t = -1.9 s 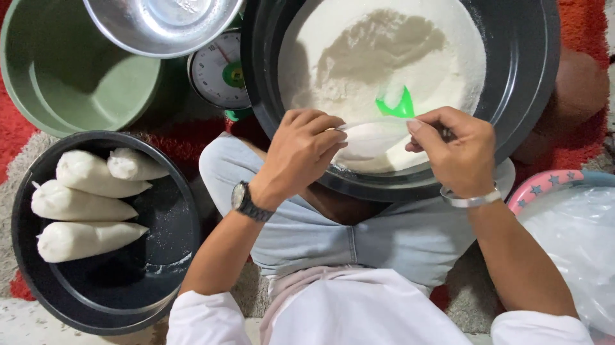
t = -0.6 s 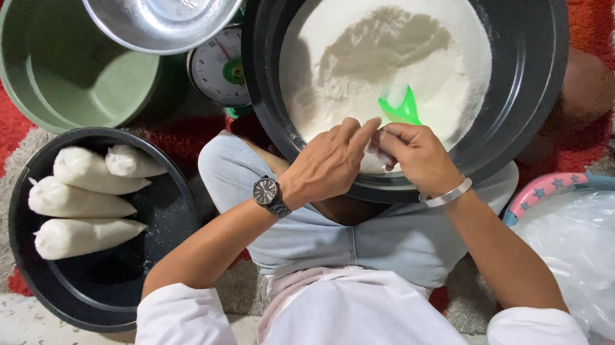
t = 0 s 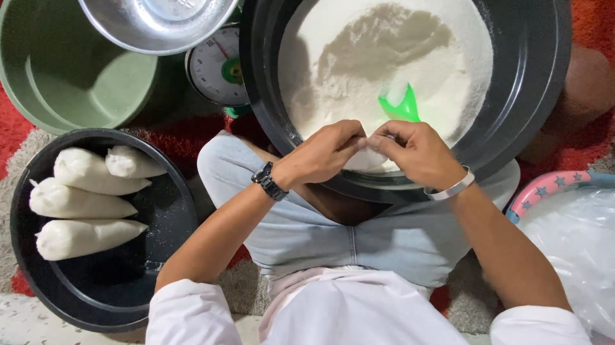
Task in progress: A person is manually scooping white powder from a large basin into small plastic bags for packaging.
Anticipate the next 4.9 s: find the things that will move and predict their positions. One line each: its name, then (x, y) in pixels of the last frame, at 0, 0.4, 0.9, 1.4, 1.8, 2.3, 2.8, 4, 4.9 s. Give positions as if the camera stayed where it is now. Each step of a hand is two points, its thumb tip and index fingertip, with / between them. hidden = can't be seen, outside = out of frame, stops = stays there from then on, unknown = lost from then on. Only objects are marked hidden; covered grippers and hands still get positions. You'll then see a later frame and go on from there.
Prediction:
small plastic bag of white powder: (366, 156) (371, 156) (371, 157) (366, 159) (370, 158) (367, 163) (363, 161) (353, 148) (356, 160)
left hand: (360, 139)/(359, 143) (361, 141)/(358, 141) (360, 144)/(359, 142) (361, 138)/(360, 147) (359, 146)/(362, 146) (360, 148)/(363, 146) (355, 148)/(359, 141) (345, 140)/(332, 134) (351, 154)/(349, 160)
right hand: (373, 141)/(372, 146) (378, 136)/(376, 145) (379, 141)/(375, 146) (373, 149)/(372, 148) (375, 153)/(372, 144) (376, 151)/(372, 155) (372, 151)/(367, 146) (358, 119)/(360, 130) (355, 144)/(347, 144)

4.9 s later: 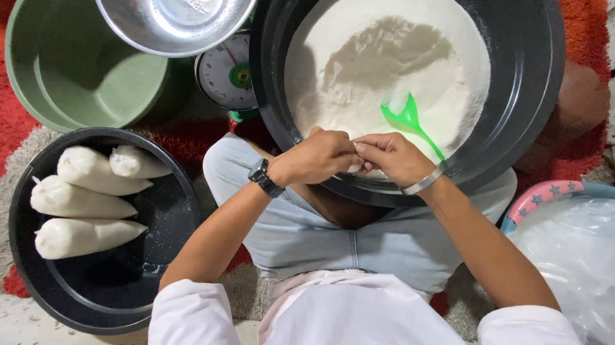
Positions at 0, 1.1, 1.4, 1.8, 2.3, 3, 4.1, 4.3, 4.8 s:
small plastic bag of white powder: (357, 163) (358, 160) (356, 158) (359, 158) (353, 156) (361, 156) (380, 129) (390, 135) (402, 113)
left hand: (353, 157)/(351, 163) (354, 149)/(356, 149) (351, 141)/(356, 142) (358, 153)/(354, 147) (340, 148)/(337, 148) (355, 143)/(354, 144) (355, 97)/(376, 84) (386, 112)/(409, 85) (330, 65)/(357, 82)
right hand: (357, 148)/(348, 148) (369, 147)/(369, 143) (365, 148)/(362, 145) (365, 146)/(363, 144) (367, 150)/(367, 150) (369, 149)/(371, 146) (385, 114)/(380, 116) (387, 117)/(384, 119) (434, 101)/(437, 94)

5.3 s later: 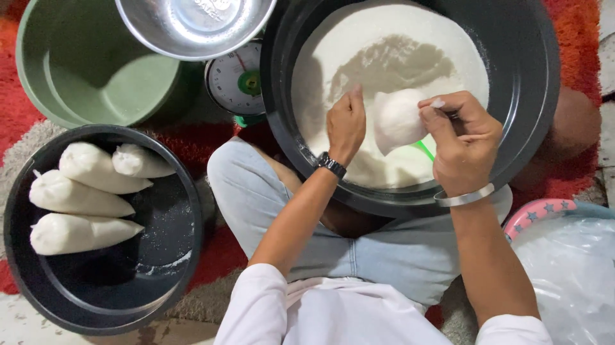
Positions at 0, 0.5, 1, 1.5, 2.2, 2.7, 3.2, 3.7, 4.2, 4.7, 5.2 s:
small plastic bag of white powder: (398, 120) (391, 130) (356, 125) (43, 181) (124, 186) (144, 185) stops
clear plastic bag: hidden hidden hidden hidden hidden hidden hidden outside outside (442, 103) (374, 112)
left hand: (357, 90)/(361, 115) (376, 107)/(396, 90) (363, 154)/(337, 94) (97, 171)/outside (141, 184)/(93, 194) (118, 167)/(102, 161) (338, 120)/(341, 107) (353, 116)/(355, 111) (357, 116)/(357, 114) (393, 131)/(384, 94) (354, 128)/(351, 111)
right hand: (425, 106)/(428, 115) (409, 114)/(412, 117) (365, 125)/(367, 117) (421, 130)/(422, 112) (411, 135)/(410, 124) (475, 139)/(482, 125) (603, 251)/outside (574, 234)/(595, 217) outside (471, 113)/(476, 104) (408, 114)/(394, 109)

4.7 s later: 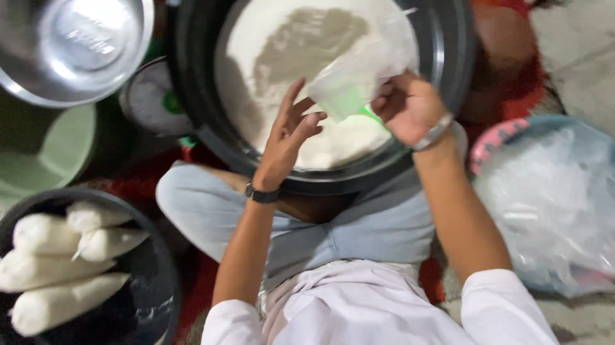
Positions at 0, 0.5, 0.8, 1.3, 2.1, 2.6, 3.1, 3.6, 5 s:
clear plastic bag: (360, 72) (299, 100) (307, 100) (297, 101) (291, 101) (308, 126) (302, 123) (298, 115) (294, 110)
left hand: (314, 116)/(300, 80) (279, 123)/(271, 107) (288, 132)/(290, 119) (257, 137)/(232, 99) (291, 115)/(290, 106) (290, 123)/(301, 118) (284, 126)/(298, 110) (277, 132)/(297, 117) (297, 123)/(291, 91)
right hand: (390, 73)/(392, 63) (335, 91)/(323, 90) (324, 90)/(335, 74) (356, 73)/(355, 70) (314, 124)/(315, 107) (318, 117)/(317, 114) (318, 126)/(305, 122) (294, 120)/(294, 107) (370, 116)/(381, 105)

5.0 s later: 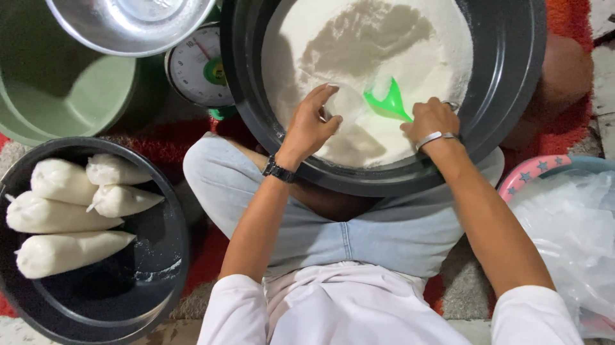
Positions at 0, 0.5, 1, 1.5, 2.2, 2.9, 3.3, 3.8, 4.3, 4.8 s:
green plastic scoop: (389, 102) (390, 101) (392, 143) (367, 124) (377, 109) (361, 111) (352, 112) (346, 114) (340, 116) (338, 116)
clear plastic bag: (336, 107) (313, 92) (330, 96) (329, 96) (342, 93) (336, 103) (334, 103) stops
left hand: (336, 121)/(337, 87) (301, 117)/(306, 69) (320, 117)/(324, 75) (319, 119)/(322, 77) (338, 119)/(346, 76) (332, 131)/(343, 86) (329, 131)/(338, 83) stops
right hand: (405, 126)/(417, 117) (410, 109)/(414, 116) (411, 143)/(413, 147) (397, 131)/(393, 133) (440, 116)/(428, 106) (420, 111)/(421, 103) (412, 112)/(413, 105) (404, 114)/(406, 106) stops

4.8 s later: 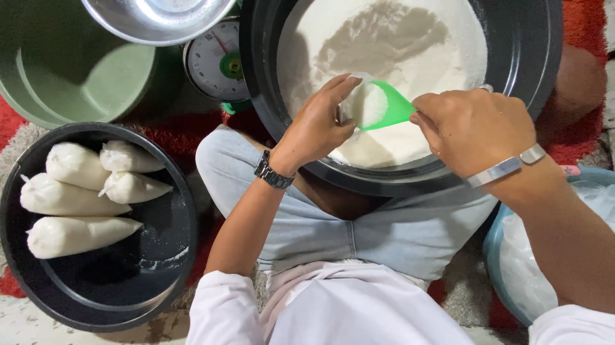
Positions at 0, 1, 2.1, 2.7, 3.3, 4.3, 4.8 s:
green plastic scoop: (381, 105) (371, 93) (380, 61) (474, 59) (409, 88) (403, 105) (387, 106)
left hand: (347, 126)/(359, 81) (344, 117)/(337, 78) (335, 127)/(338, 83) (341, 124)/(345, 79) stops
right hand: (423, 115)/(427, 106) (413, 131)/(405, 101) (403, 92)/(406, 54) (492, 80)/(493, 78) (435, 102)/(432, 95) (435, 121)/(430, 116) (439, 117)/(430, 115)

